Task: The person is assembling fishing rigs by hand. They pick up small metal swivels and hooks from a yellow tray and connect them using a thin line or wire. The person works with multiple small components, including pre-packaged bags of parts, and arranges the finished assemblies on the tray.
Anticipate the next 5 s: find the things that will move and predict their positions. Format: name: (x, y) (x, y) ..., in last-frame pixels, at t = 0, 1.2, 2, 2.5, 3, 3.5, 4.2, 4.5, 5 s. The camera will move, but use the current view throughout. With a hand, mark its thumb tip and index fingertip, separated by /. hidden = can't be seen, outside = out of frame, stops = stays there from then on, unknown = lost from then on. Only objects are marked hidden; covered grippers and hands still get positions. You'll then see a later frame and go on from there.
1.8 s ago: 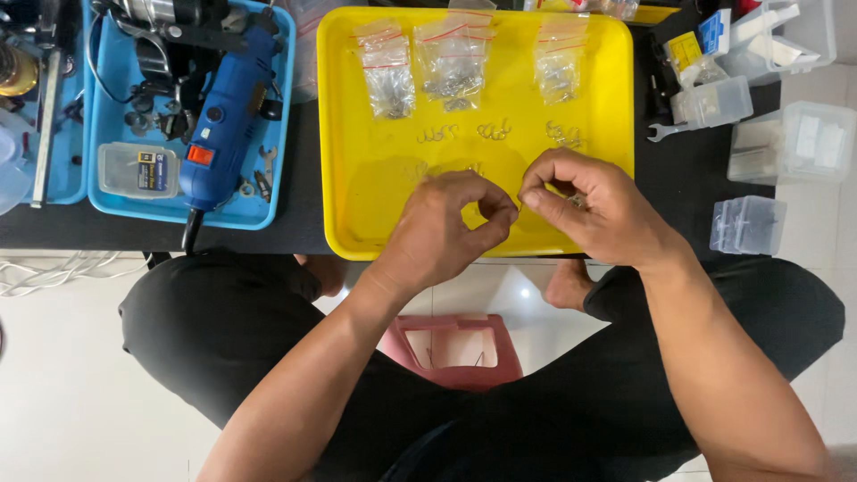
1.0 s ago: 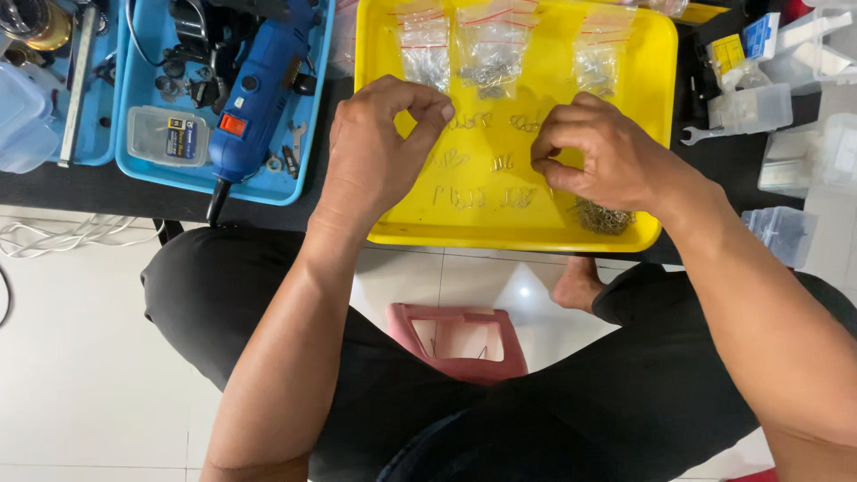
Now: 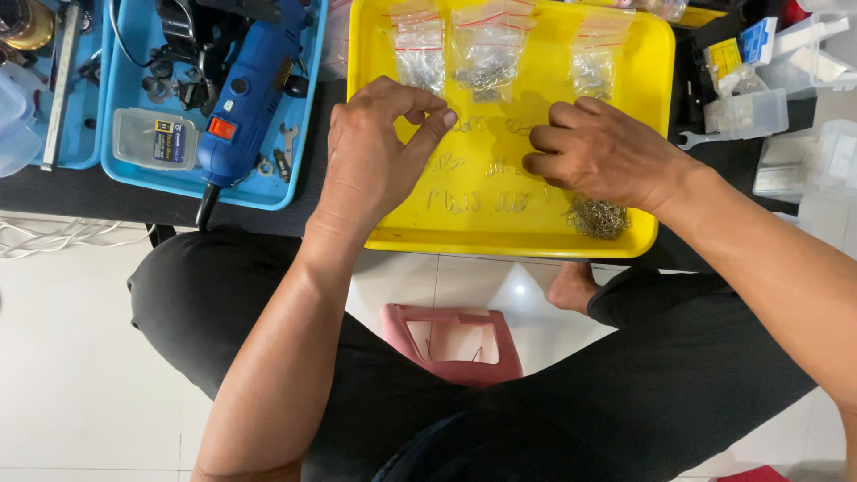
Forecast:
small clear zip bag: hidden hidden hidden hidden hidden hidden (430, 90) (559, 172) (530, 172)
left hand: (449, 112)/(439, 108) (445, 113)/(435, 111) (450, 114)/(439, 109) (447, 114)/(437, 108) (393, 89)/(402, 69) (319, 86)/(335, 54) (412, 81)/(410, 79) (562, 155)/(544, 158) (547, 194)/(540, 125)
right hand: (541, 167)/(538, 163) (560, 169)/(548, 170) (571, 194)/(572, 187) (582, 197)/(588, 196) (602, 177)/(604, 163) (717, 146)/(728, 136) (683, 162)/(691, 142) (554, 200)/(583, 157) (559, 179)/(555, 152)

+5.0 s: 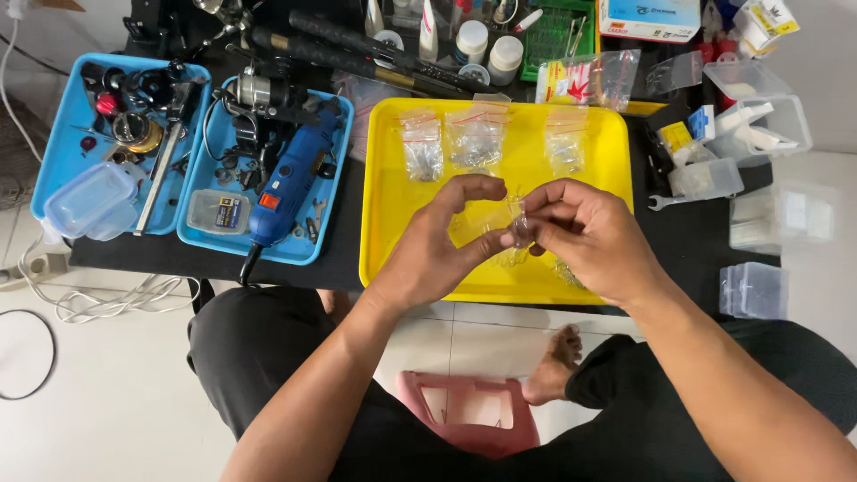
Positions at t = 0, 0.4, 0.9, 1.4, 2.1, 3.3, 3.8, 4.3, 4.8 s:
small clear zip bag: (498, 225) (503, 233) (513, 233) (499, 236) (491, 225) (494, 221) (501, 226) (494, 223) (493, 234)
left hand: (509, 240)/(499, 188) (504, 233)/(504, 202) (506, 244)/(511, 211) (497, 238)/(500, 210) (475, 217)/(484, 190) (490, 219)/(489, 215) (512, 257)/(501, 176) (512, 250)/(500, 201) (508, 249)/(497, 212)
right hand: (525, 230)/(520, 209) (519, 244)/(517, 211) (534, 236)/(519, 216) (521, 242)/(511, 208) (506, 221)/(506, 193) (502, 220)/(503, 187) (499, 221)/(506, 190) (500, 223)/(508, 185) (491, 233)/(502, 177)

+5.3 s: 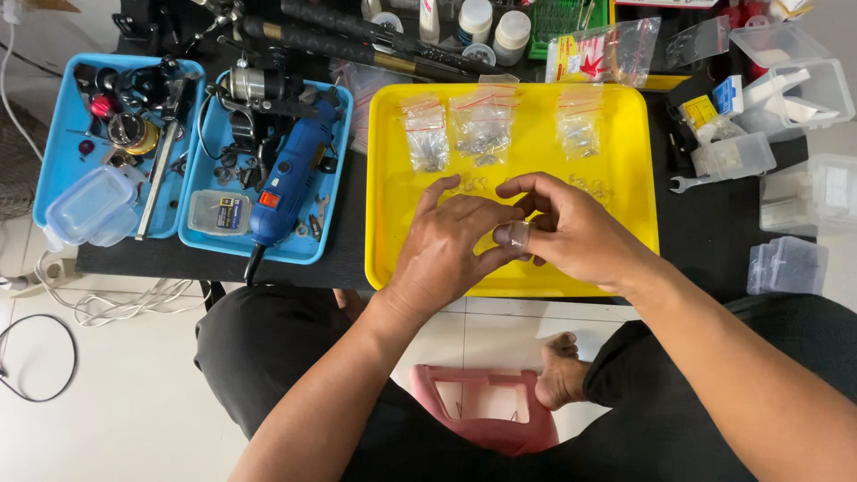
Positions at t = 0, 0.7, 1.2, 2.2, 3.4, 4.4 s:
small clear zip bag: (509, 234) (513, 226) (512, 226) (471, 211) (476, 204) (486, 212)
left hand: (521, 249)/(514, 217) (521, 238)/(512, 208) (512, 231)/(507, 210) (484, 214)/(479, 185) (498, 218)/(493, 183) (512, 230)/(507, 191)
right hand: (497, 235)/(496, 197) (502, 229)/(498, 202) (505, 226)/(498, 206) (505, 237)/(508, 241) (525, 237)/(527, 235) (547, 189)/(543, 194)

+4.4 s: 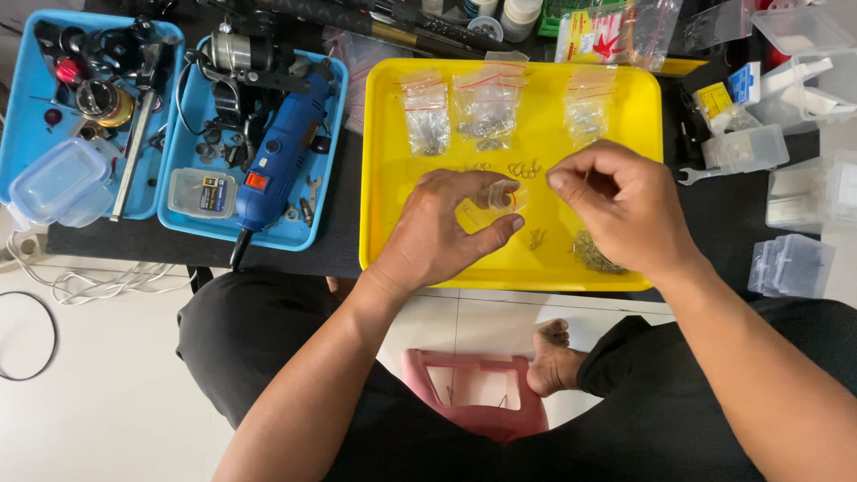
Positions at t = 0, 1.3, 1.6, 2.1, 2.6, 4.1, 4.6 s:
small clear zip bag: (491, 201) (491, 208) (497, 215) (492, 209) (491, 211) (490, 208) (451, 173)
small bunch of metal fishing hooks: (536, 238) (536, 238) (536, 238) (537, 240) (547, 210) (503, 207) hidden
left hand: (518, 222)/(514, 180) (509, 224)/(508, 187) (517, 233)/(515, 196) (510, 224)/(507, 188) (510, 225)/(504, 193) (505, 225)/(500, 191) (475, 189)/(464, 152)
right hand: (557, 178)/(552, 183) (563, 211)/(566, 207) (553, 206)/(552, 207) (553, 228)/(554, 232) (565, 209)/(567, 201) (526, 207)/(522, 208) (490, 229)/(486, 229)

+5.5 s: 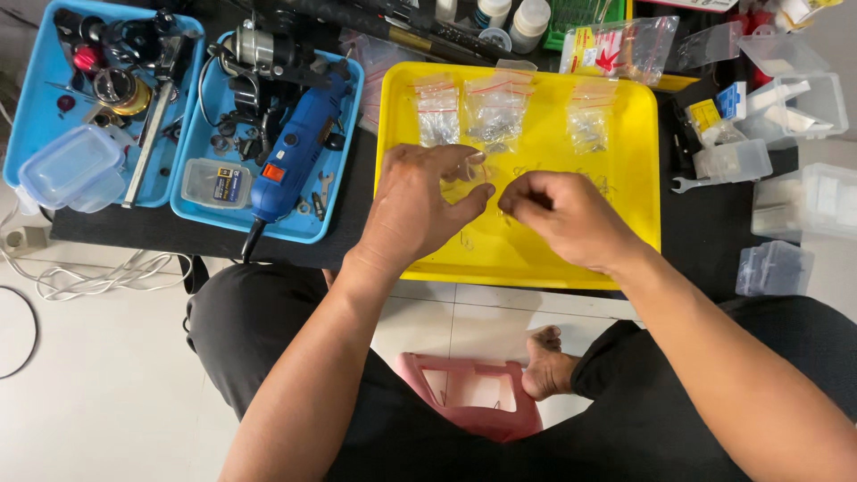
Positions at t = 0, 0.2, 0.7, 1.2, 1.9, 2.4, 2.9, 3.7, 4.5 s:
small clear zip bag: (467, 174) (492, 191) (491, 184) (458, 153) (460, 158) (469, 173) (489, 197) (493, 197) (468, 164)
small bunch of metal fishing hooks: (506, 216) (521, 187) (519, 179) hidden hidden hidden hidden hidden hidden
left hand: (488, 191)/(480, 156) (516, 215)/(511, 180) (517, 211)/(514, 176) (486, 180)/(480, 141) (483, 185)/(482, 145) (494, 193)/(484, 154) (514, 213)/(513, 177) (518, 216)/(513, 181) (498, 190)/(488, 149)
right hand: (508, 194)/(498, 201) (535, 171)/(529, 182) (539, 162)/(525, 163) (462, 235)/(469, 234) (473, 235)/(477, 227) (539, 190)/(536, 181) (534, 176)/(518, 170) (526, 171)/(519, 173) (481, 231)/(481, 230)

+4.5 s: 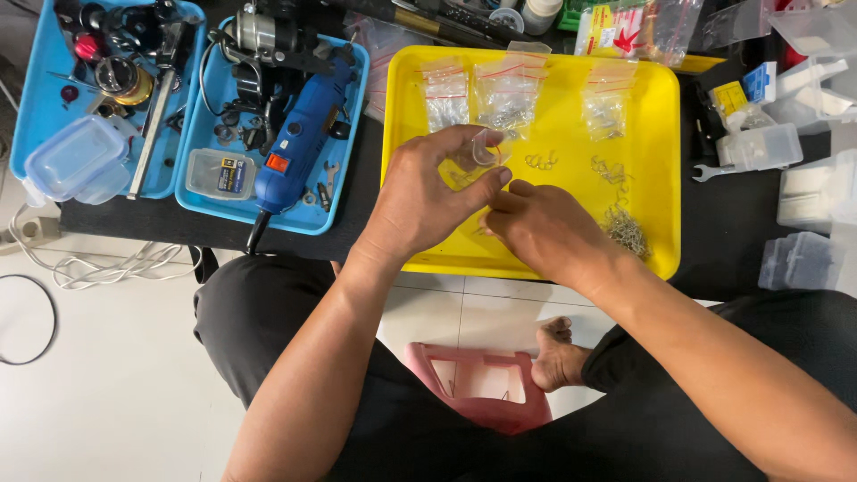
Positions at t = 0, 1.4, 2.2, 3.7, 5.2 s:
small clear zip bag: (478, 154) (521, 187) (549, 193) (598, 291) hidden
left hand: (509, 181)/(500, 138) (548, 210)/(539, 179) (537, 193)/(558, 175) (604, 293)/(607, 290) (350, 81)/(349, 46)
right hand: (491, 223)/(491, 222) (566, 172)/(565, 147) (583, 171)/(592, 137) (618, 304)/(616, 308) (559, 97)/(565, 53)

